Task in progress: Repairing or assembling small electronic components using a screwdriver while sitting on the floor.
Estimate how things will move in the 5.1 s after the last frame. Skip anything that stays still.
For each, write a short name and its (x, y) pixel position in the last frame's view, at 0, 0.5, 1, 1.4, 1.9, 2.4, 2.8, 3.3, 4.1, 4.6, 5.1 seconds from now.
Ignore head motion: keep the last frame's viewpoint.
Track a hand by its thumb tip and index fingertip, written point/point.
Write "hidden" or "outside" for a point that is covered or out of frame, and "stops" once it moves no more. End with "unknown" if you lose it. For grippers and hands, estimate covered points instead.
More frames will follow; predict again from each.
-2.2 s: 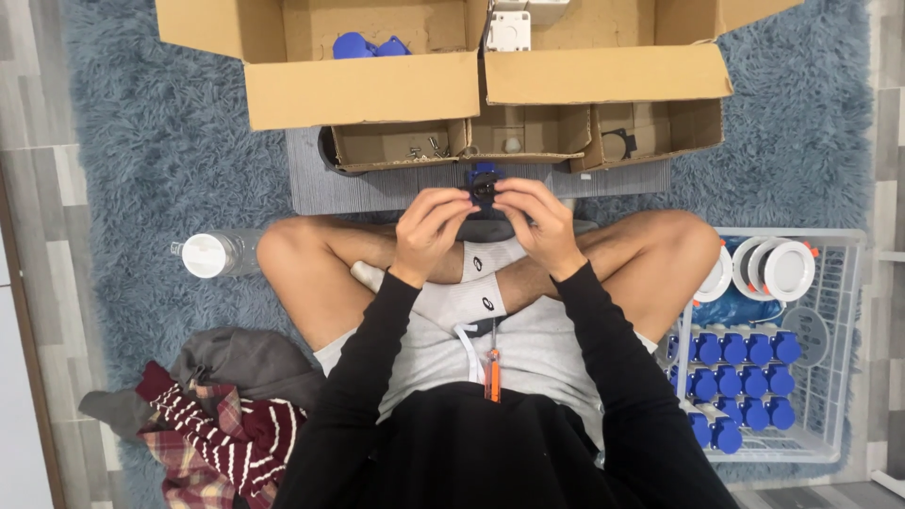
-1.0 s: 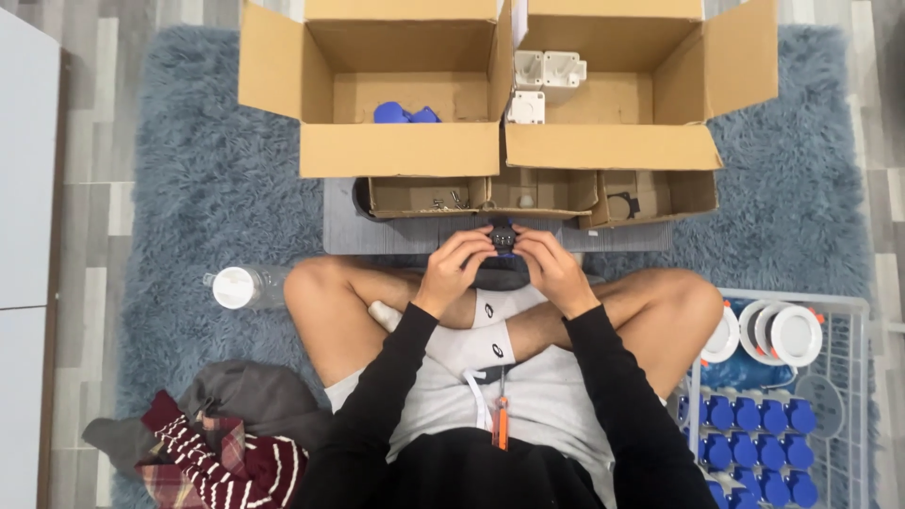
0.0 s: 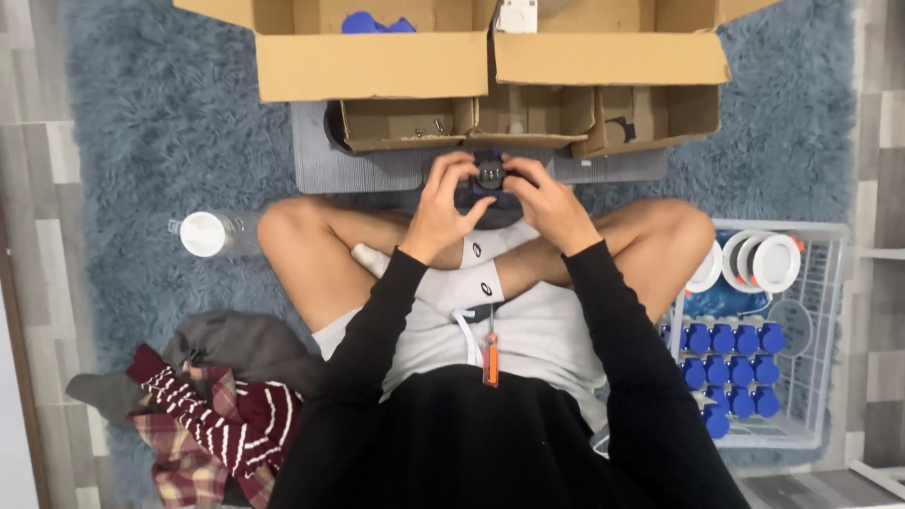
blue and black lidded socket: (489, 174) (489, 172) (488, 175) (490, 179) (492, 201) (485, 222) (478, 229) (473, 216) (477, 214) (476, 219) (458, 215)
white square plastic housing: outside outside outside outside outside outside outside outside outside hidden (547, 333)
left hand: (491, 195)/(476, 171) (493, 194)/(472, 157) (493, 196)/(472, 161) (495, 194)/(473, 162) (491, 218)/(487, 188) (475, 223)/(492, 195) (460, 215)/(480, 199) (455, 208)/(474, 188) (463, 210)/(473, 184) (478, 237)/(481, 194) (461, 240)/(453, 191)
right hand: (514, 180)/(505, 181) (507, 186)/(501, 185) (504, 190)/(502, 189) (527, 173)/(519, 163) (511, 193)/(509, 183) (501, 212)/(493, 203) (549, 88)/(542, 68) outside outside outside (553, 261)/(559, 224)

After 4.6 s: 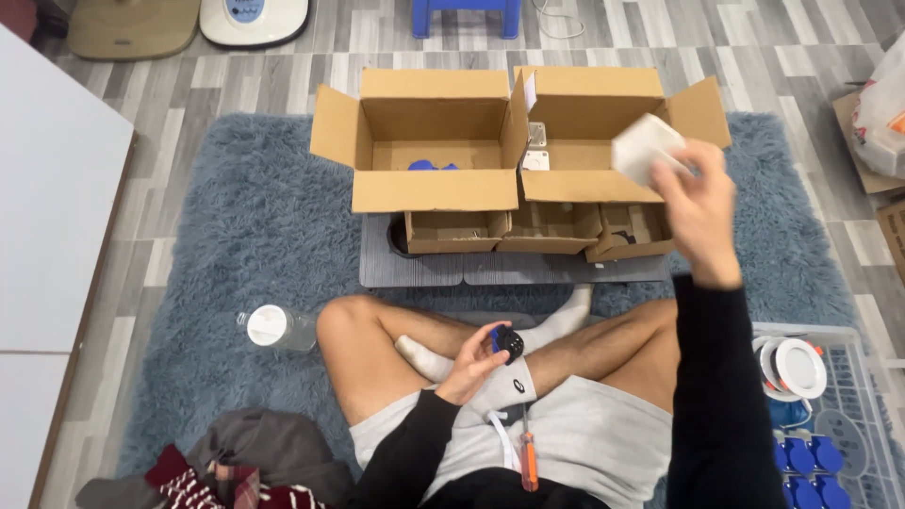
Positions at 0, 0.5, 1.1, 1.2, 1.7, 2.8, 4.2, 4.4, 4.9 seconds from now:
blue and black lidded socket: (506, 342) (492, 334) (531, 363) (531, 364) (532, 363) (494, 349) (481, 339) stops
white square plastic housing: (648, 150) (575, 352) (549, 373) (550, 373) (553, 370) (510, 358) (489, 345) stops
left hand: (508, 357)/(508, 323) (496, 355)/(488, 315) (532, 386)/(533, 343) (532, 387)/(535, 346) (536, 392)/(536, 346) (516, 352)/(508, 325) (493, 325)/(492, 321) stops
right hand: (654, 172)/(664, 159) (577, 374)/(577, 340) (534, 390)/(533, 342) (538, 388)/(534, 341) (536, 385)/(536, 339) (503, 377)/(501, 334) (509, 219)/(527, 206) (520, 232)/(533, 216) (545, 245)/(540, 224)

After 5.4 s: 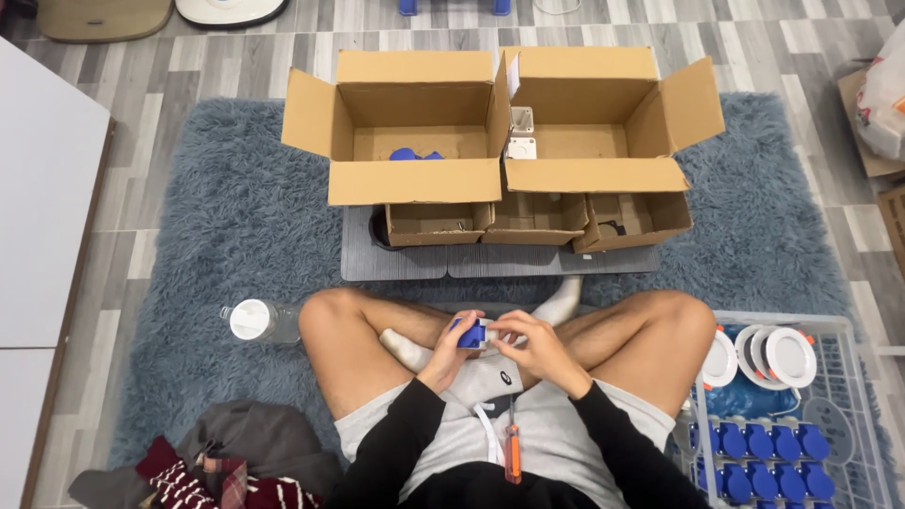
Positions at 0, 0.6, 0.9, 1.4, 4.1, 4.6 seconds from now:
blue and black lidded socket: (470, 334) (468, 333) (468, 335) (472, 337) (473, 266) (476, 263)
white square plastic housing: (479, 336) (484, 335) (483, 335) (480, 328) (468, 279) (473, 276)
left hand: (474, 310)/(483, 312) (473, 313)/(483, 312) (478, 320)/(483, 313) (488, 332)/(482, 311) (490, 280)/(464, 251) (496, 281)/(460, 248)

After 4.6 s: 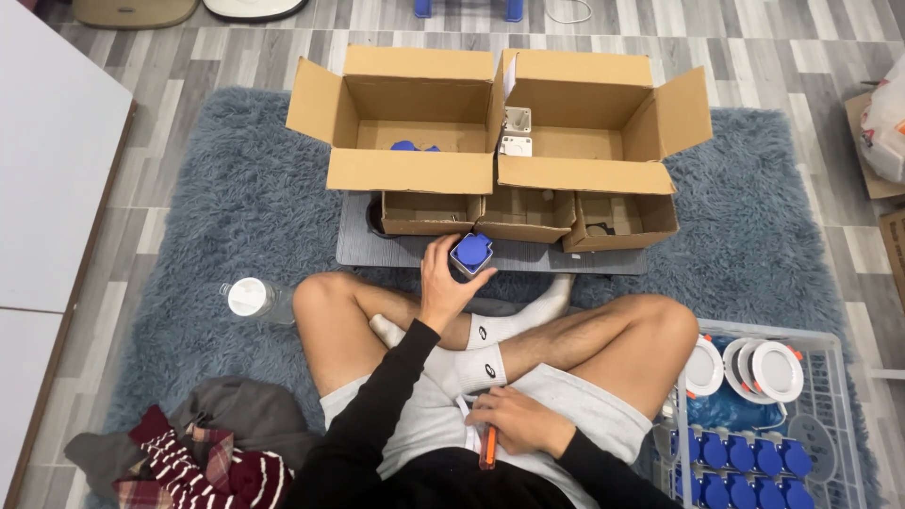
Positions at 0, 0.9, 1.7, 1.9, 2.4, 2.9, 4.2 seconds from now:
orange-handled screwdriver: (489, 441) (501, 368) (568, 309) (577, 309) (595, 326) (598, 302) (491, 199)
left hand: (491, 270)/(458, 236) (451, 307)/(445, 293) (430, 330)/(416, 322) (434, 334)/(415, 328) (438, 322)/(428, 325) (437, 319)/(428, 318) (438, 347)/(430, 318)
right hand: (500, 431)/(471, 422) (491, 384)/(492, 349) (571, 317)/(607, 299) (586, 315)/(628, 299) (615, 330)/(659, 309) (613, 302)/(664, 285) (485, 204)/(508, 183)

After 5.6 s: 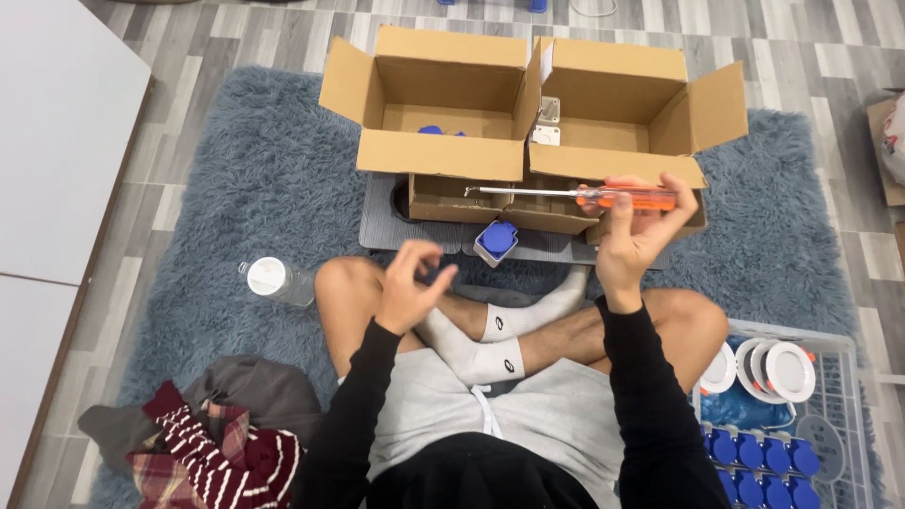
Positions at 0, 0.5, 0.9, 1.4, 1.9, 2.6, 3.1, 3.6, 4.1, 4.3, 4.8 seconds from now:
orange-handled screwdriver: (597, 197) (610, 237) (614, 245) (624, 253) (618, 227) (583, 199) (580, 195) (558, 200) (541, 195) (546, 198) (536, 193)
small metal screw: (470, 189) (485, 234) (486, 242) (497, 263) (520, 261) (516, 239) (514, 238) (510, 242) hidden hidden hidden
left hand: (456, 271)/(441, 253) (474, 239)/(478, 217) (478, 246)/(481, 237) (486, 262)/(497, 258) (505, 279)/(494, 242) (506, 265)/(498, 231) stops
right hand: (619, 196)/(662, 177) (635, 240)/(680, 220) (635, 245)/(682, 225) (629, 254)/(680, 222) (614, 236)/(668, 188) (580, 200)/(616, 147) (576, 196)/(611, 141) (553, 204)/(575, 152) (526, 204)/(537, 148) (518, 202)/(538, 145) (533, 205)/(523, 148)

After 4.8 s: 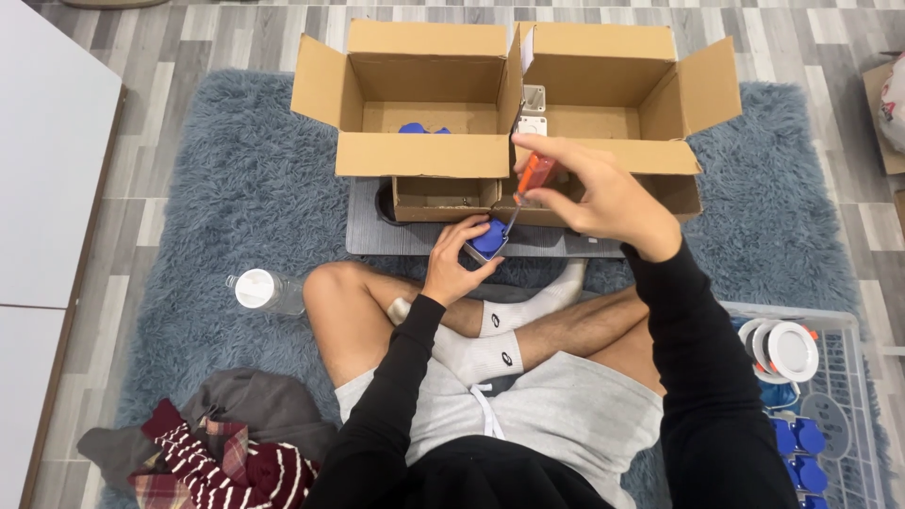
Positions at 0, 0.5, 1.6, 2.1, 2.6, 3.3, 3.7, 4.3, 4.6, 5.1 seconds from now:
right hand: (526, 196)/(512, 136) (527, 196)/(506, 137) (507, 194)/(506, 146) (541, 200)/(508, 131) (503, 203)/(503, 139) (501, 194)/(506, 149) (534, 208)/(500, 151) (499, 190)/(514, 139) (519, 192)/(538, 143) (513, 192)/(537, 165)

